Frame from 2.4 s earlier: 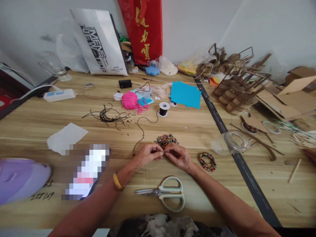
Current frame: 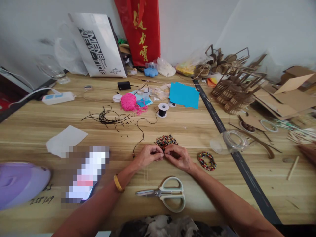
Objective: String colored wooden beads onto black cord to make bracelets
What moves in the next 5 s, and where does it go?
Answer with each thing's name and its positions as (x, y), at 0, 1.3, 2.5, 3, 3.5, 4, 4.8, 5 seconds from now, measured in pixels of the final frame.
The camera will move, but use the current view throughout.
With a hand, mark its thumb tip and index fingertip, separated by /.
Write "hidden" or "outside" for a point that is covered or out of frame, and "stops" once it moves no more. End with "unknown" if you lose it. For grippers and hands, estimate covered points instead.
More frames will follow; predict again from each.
small wooden bead: hidden hidden hidden hidden hidden (173, 147) (165, 151) (165, 151)
right hand: (166, 156)/(165, 155) (167, 155)/(164, 153) (175, 144)/(171, 142) (176, 147)/(175, 149) (176, 150)/(175, 153) (175, 150)/(175, 153) (168, 153)/(166, 154) (168, 154)/(166, 155)

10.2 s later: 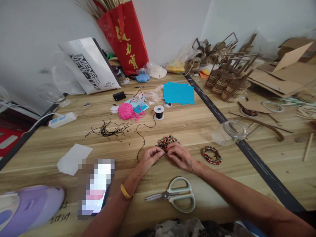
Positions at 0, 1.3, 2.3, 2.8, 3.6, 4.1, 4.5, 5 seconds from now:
small wooden bead: hidden hidden hidden (181, 150) (169, 154) (168, 155) stops
right hand: (170, 156)/(168, 157) (169, 157)/(167, 157) (183, 138)/(183, 139) (184, 151)/(184, 153) (171, 155)/(170, 155) (170, 156)/(168, 155) stops

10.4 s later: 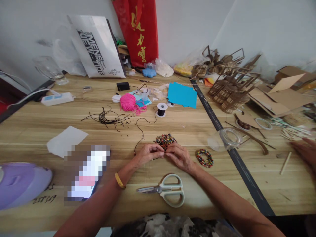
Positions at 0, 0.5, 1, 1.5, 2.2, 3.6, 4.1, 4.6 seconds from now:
small wooden bead: hidden hidden hidden (174, 150) (167, 151) stops
right hand: (167, 155)/(165, 155) (180, 139)/(179, 139) (177, 150)/(176, 152) (176, 151)/(176, 153) (169, 152)/(168, 152) (166, 153)/(166, 154) stops

